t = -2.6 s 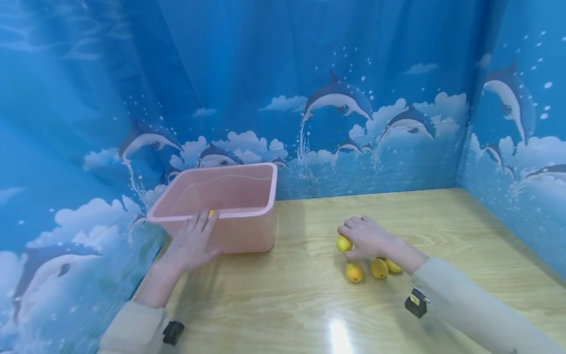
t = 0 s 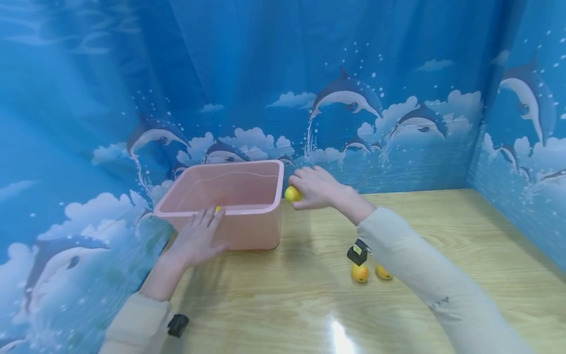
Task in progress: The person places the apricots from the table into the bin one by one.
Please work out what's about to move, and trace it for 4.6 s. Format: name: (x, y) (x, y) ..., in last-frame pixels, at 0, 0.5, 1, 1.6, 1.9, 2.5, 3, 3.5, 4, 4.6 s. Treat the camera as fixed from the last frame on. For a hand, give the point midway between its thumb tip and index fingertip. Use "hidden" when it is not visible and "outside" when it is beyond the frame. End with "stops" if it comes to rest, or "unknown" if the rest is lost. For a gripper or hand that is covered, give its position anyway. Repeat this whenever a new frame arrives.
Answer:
yellow apricot: (293, 194) (276, 191) (260, 193) hidden hidden hidden hidden hidden hidden hidden
right hand: (292, 197) (275, 194) (259, 197) (265, 192) (279, 195) (311, 211) (339, 230) (355, 244) (357, 262) (359, 275)

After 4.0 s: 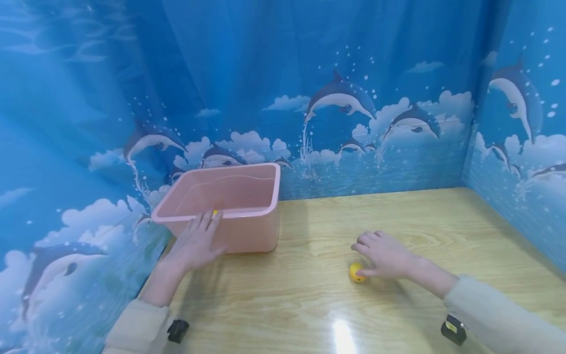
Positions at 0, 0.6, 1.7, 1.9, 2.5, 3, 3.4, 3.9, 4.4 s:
orange-yellow apricot: (357, 272) (357, 273) (351, 265) (349, 262) (336, 246) (331, 235) (324, 227) (307, 214) (287, 200)
right hand: (354, 262) (356, 275) (349, 269) (345, 266) (334, 250) (329, 240) (322, 230) (306, 219) (286, 206)

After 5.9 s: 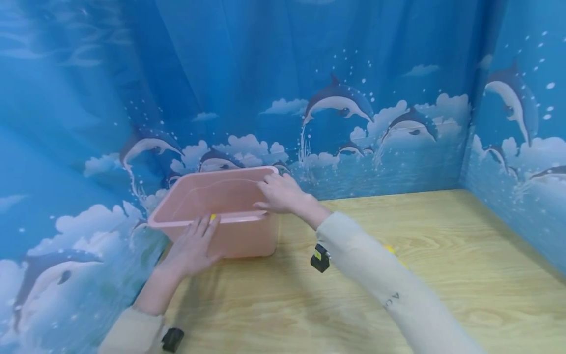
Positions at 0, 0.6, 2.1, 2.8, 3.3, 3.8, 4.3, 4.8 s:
yellow apricot: (384, 254) (384, 254) (384, 254) (383, 250) (377, 243) (364, 236) (345, 224) (321, 216)
right hand: (256, 198) (295, 203) (387, 251) (382, 253) (374, 245) (361, 239) (344, 229) (319, 220)

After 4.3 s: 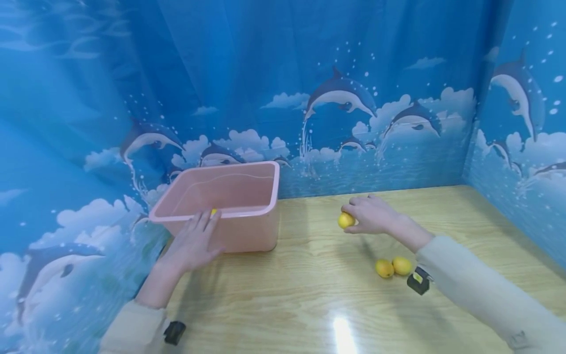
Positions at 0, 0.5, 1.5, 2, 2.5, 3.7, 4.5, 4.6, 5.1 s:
yellow apricot: (347, 220) (322, 211) (269, 196) (255, 198) hidden hidden hidden hidden hidden
right hand: (345, 225) (320, 216) (268, 201) (254, 201) (252, 197) (318, 210) (363, 231) (365, 235) (377, 257)

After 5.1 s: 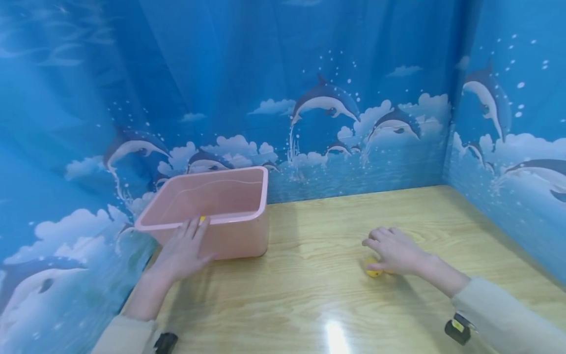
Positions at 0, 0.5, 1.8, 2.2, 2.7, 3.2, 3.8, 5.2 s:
yellow apricot: (374, 268) (372, 267) (363, 255) (355, 244) (335, 227) (307, 213) (278, 203) hidden
right hand: (365, 257) (368, 268) (360, 256) (352, 248) (332, 233) (305, 219) (275, 208) (262, 205)

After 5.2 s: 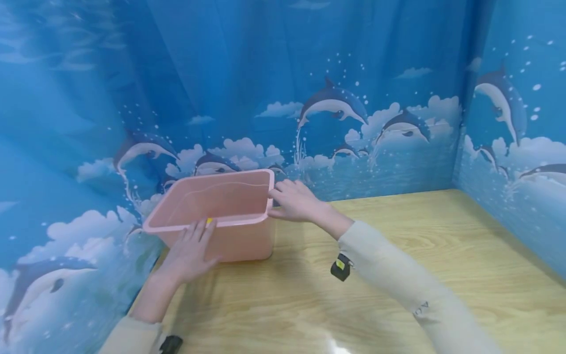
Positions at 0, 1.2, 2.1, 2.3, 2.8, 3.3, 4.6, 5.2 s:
yellow apricot: (398, 271) (398, 271) (398, 271) (398, 271) (387, 262) (367, 251) (303, 207) (270, 198)
right hand: (268, 207) (374, 240) (396, 274) (394, 275) (383, 264) (364, 255) (299, 213) (266, 202)

